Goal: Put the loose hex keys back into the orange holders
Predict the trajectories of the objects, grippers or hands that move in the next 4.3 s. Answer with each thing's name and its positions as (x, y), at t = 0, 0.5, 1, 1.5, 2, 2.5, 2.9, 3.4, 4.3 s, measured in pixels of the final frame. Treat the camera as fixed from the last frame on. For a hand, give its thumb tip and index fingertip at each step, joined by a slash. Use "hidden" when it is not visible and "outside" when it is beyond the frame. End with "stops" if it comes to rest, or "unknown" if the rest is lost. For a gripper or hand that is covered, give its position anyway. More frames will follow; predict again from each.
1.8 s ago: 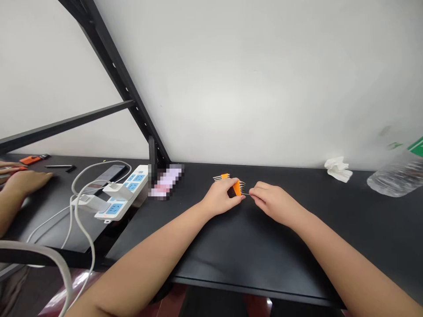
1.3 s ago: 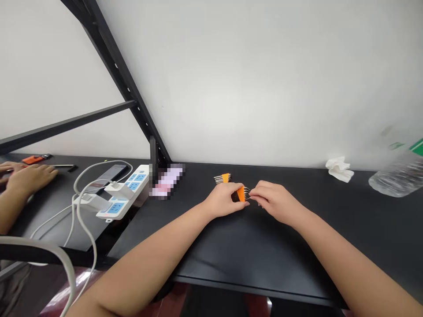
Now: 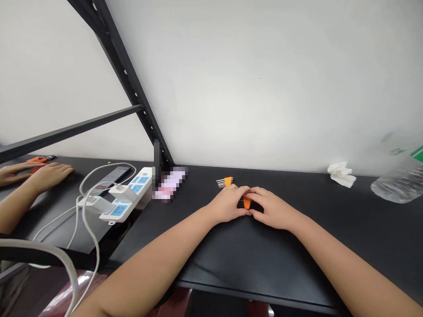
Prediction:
orange hex key holder: (247, 203) (260, 192) (269, 191) (272, 189) stops
orange hex key holder: (228, 181) (229, 181) (235, 188) (246, 196) (245, 199) stops
left hand: (251, 213)/(253, 193) (230, 189)/(230, 176) (238, 196)/(238, 186) (248, 208)/(251, 196) (251, 210)/(253, 199) (251, 213)/(252, 201) (250, 210)/(245, 204) (246, 212)/(242, 207) (248, 210)/(244, 203)
right hand: (253, 209)/(243, 199) (258, 194)/(258, 196) (272, 179)/(272, 179) (247, 195)/(251, 203) (245, 197)/(253, 207) (243, 204)/(253, 215) (245, 198)/(255, 209) (247, 198)/(257, 210) (248, 200)/(250, 203)

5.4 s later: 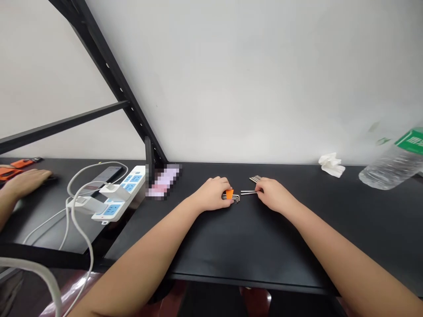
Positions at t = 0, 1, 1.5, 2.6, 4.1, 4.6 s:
right hand: (261, 192)/(258, 197) (241, 205)/(241, 206) (245, 204)/(246, 203) (247, 202)/(245, 203) (250, 206)/(250, 201) (250, 206)/(251, 202)

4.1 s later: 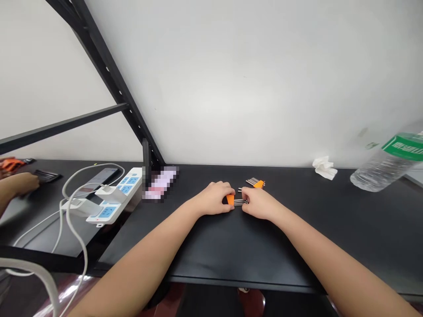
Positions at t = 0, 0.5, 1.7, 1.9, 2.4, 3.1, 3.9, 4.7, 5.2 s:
orange hex key holder: (231, 200) (230, 200) (232, 209) (233, 209) (231, 204) (231, 203) (237, 196) (236, 196) (233, 199)
left hand: (234, 208)/(236, 198) (232, 208)/(233, 200) (236, 218)/(230, 212) (240, 217)/(235, 207) (234, 208)/(236, 202) (233, 211)/(235, 202) (239, 193)/(240, 190) (239, 193)/(240, 192) (238, 196)/(241, 197)
right hand: (248, 207)/(248, 202) (248, 207)/(249, 203) (250, 208)/(245, 206) (250, 207)/(245, 205) (245, 206)/(243, 202) (247, 207)/(247, 204) (245, 205)/(249, 207) (244, 204)/(249, 208) (246, 209)/(251, 211)

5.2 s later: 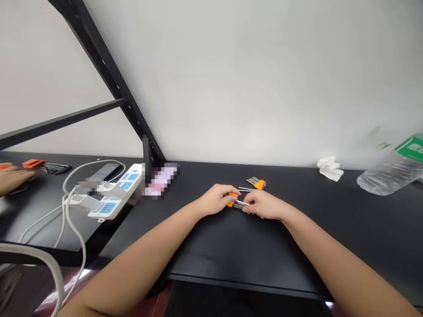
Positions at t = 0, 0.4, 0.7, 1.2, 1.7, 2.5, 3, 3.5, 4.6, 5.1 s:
orange hex key holder: (232, 200) (229, 196) (226, 192) (221, 193) (223, 193) (228, 189) (228, 189) (229, 193) (229, 187) (229, 187)
left hand: (237, 197)/(239, 197) (232, 196)/(235, 199) (228, 191)/(231, 193) (222, 202)/(228, 188) (225, 203)/(230, 190) (230, 199)/(233, 184) (230, 200)/(233, 185) (232, 202)/(235, 189) (233, 196)/(232, 177) (232, 197)/(232, 177)
right hand: (245, 209)/(250, 212) (248, 202)/(255, 209) (251, 199)/(260, 207) (257, 203)/(258, 205) (257, 194)/(257, 198) (252, 187)/(250, 190) (251, 186)/(245, 189) (254, 190)/(245, 194) (258, 197)/(257, 197) (250, 185)/(247, 189)

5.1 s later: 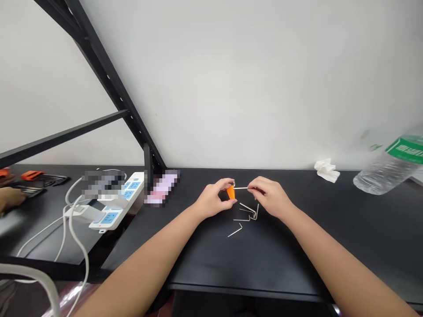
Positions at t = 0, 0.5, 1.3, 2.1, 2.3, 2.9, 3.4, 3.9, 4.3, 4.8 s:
medium silver hex key: (249, 208) (249, 208) (249, 208) (237, 194) (237, 193) (237, 192) hidden hidden hidden hidden
medium silver hex key: hidden hidden hidden (258, 222) (258, 222) (258, 222) (258, 222) (257, 220) (249, 190) (241, 188)
left hand: (235, 202)/(233, 182) (239, 206)/(238, 189) (233, 198)/(234, 181) (233, 198)/(236, 178) (233, 200)/(237, 180) (235, 205)/(237, 184) (235, 203)/(236, 184) (232, 199)/(230, 187) (237, 202)/(236, 181) (239, 203)/(238, 181)
right hand: (251, 189)/(249, 193) (244, 193)/(239, 191) (257, 208)/(256, 211) (248, 200)/(247, 201) (247, 197)/(245, 200) (244, 194)/(240, 194) (250, 193)/(248, 196) (269, 222)/(268, 226) (251, 196)/(249, 187) (246, 189)/(246, 184)

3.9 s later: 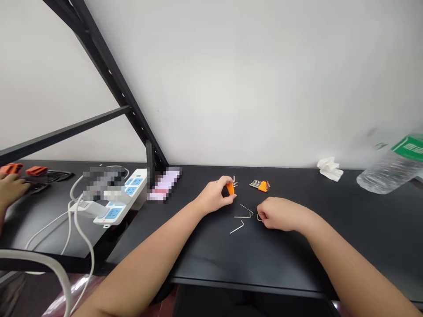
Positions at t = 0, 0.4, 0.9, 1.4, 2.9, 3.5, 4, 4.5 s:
medium silver hex key: (259, 217) (252, 187) (244, 185) (243, 187) hidden hidden hidden hidden
small silver hex key: (243, 217) (243, 217) (243, 217) (243, 217) (243, 217) (243, 196) (242, 191) (242, 196)
left hand: (234, 196)/(232, 184) (239, 199)/(238, 178) (241, 200)/(240, 178) (241, 199)/(238, 177) (235, 193)/(231, 178) (236, 195)/(235, 178) (236, 197)/(235, 179) (239, 203)/(242, 187)
right hand: (270, 219)/(269, 223) (253, 193)/(251, 184) (249, 186)/(248, 181) (248, 188)/(247, 183) (252, 212)/(249, 215) (252, 201)/(252, 206) (250, 193)/(249, 198) (250, 196)/(248, 201)

